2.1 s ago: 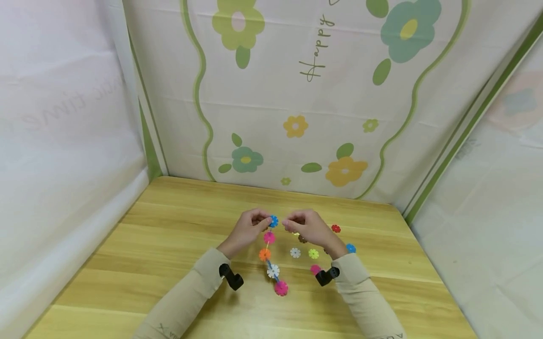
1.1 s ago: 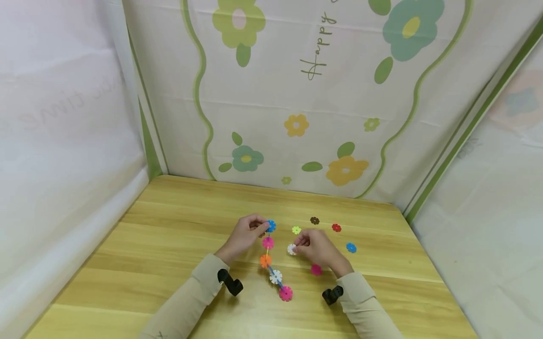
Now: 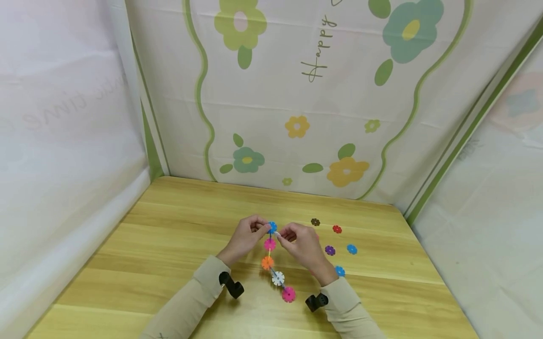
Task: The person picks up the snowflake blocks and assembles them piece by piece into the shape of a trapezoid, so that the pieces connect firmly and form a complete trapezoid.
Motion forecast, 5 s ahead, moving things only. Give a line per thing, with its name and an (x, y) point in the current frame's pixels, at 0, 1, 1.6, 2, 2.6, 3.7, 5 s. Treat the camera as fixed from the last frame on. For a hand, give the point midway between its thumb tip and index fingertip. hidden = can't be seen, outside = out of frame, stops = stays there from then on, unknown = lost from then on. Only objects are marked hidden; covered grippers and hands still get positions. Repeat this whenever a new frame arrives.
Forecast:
white snowflake block: (277, 234) (271, 225) (272, 227) (273, 227) (272, 226) (274, 228) hidden
pink snowflake block: (317, 271) (317, 271) (319, 272) (296, 244) (280, 232) (282, 235) (274, 237)
right hand: (277, 240) (305, 249) (317, 274) (299, 246) (282, 234) (282, 236) (274, 236)

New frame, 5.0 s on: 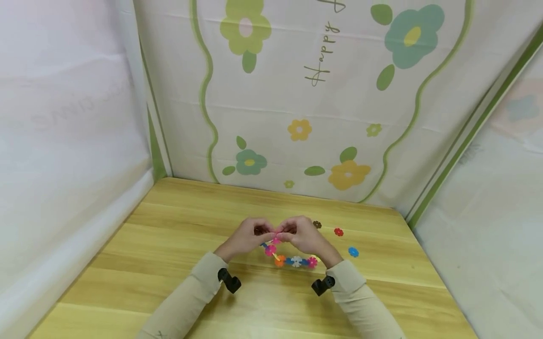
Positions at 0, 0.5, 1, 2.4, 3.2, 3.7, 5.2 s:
pink snowflake block: (277, 238) (268, 239) (269, 240) (272, 243) (270, 242) (267, 242) (264, 239)
yellow snowflake block: hidden (298, 234) (297, 236) (280, 243) (278, 245) (277, 242) (273, 239)
yellow snowflake block: (316, 257) (316, 257) (316, 257) (316, 257) (316, 257) (316, 257) (300, 237)
right hand: (276, 237) (299, 232) (299, 236) (282, 242) (281, 242) (291, 238) (303, 239)

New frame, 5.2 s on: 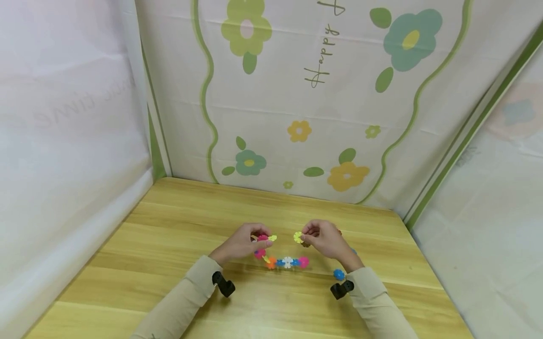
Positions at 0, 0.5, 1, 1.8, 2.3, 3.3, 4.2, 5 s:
yellow snowflake block: (299, 237) (283, 235) (282, 234) (279, 236) (280, 237) (278, 235) (277, 237) (281, 235)
brown snowflake block: hidden hidden hidden hidden hidden (305, 242) (307, 241) (298, 228)
right hand: (302, 239) (286, 237) (285, 236) (283, 237) (282, 236) (309, 237) (308, 242) (299, 227)

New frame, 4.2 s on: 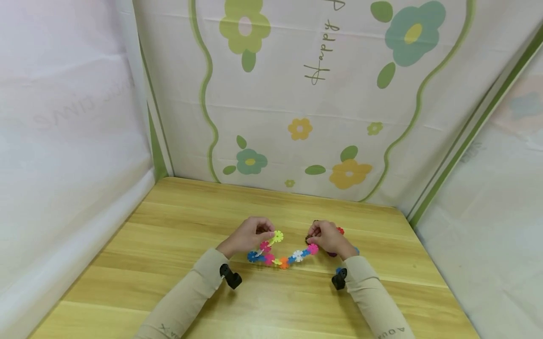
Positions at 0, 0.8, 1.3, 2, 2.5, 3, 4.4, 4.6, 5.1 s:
brown snowflake block: (309, 240) (299, 227) (292, 231) (287, 231) (284, 227) (283, 228) (287, 230) stops
pink snowflake block: hidden (316, 238) (316, 238) (316, 238) (316, 238) (317, 238) (295, 225) stops
right hand: (310, 241) (300, 226) (293, 228) (289, 228) (308, 223) (319, 241) (297, 227) stops

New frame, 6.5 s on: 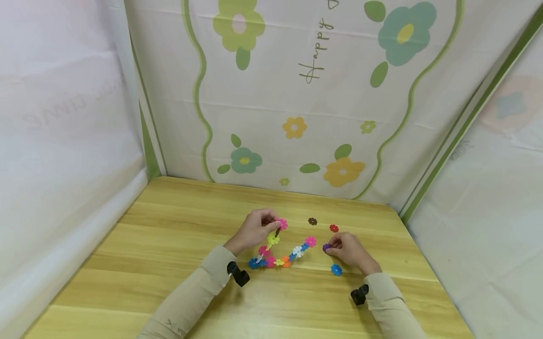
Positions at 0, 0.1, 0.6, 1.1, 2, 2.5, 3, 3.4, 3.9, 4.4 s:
purple snowflake block: (327, 248) (326, 248) (311, 220) (293, 216) (286, 219) stops
brown snowflake block: (312, 221) (312, 221) (312, 221) (312, 221) (312, 221) (312, 221) (313, 221) (313, 221) (308, 221) (297, 210)
right hand: (329, 251) (330, 248) (313, 221) (294, 215) (286, 217) (301, 208) (315, 218) (314, 221) (311, 220) (299, 209)

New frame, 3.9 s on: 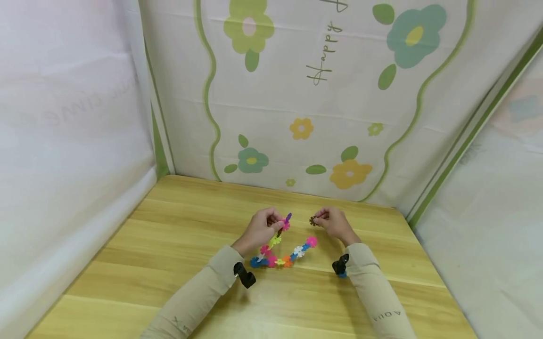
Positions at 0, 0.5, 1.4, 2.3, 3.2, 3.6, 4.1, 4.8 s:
brown snowflake block: (313, 221) (303, 210) (298, 213) (295, 215) (291, 212) (291, 211) (288, 212) (284, 210)
blue snowflake block: (342, 275) (342, 275) (342, 275) (342, 275) (342, 275) (342, 271) (317, 270) (309, 269)
left hand: (284, 226) (284, 226) (286, 226) (290, 217) (292, 214) (291, 213) (288, 213) (284, 211)
right hand: (316, 221) (305, 210) (298, 212) (294, 213) (340, 254) (344, 277) (338, 273) (312, 270)

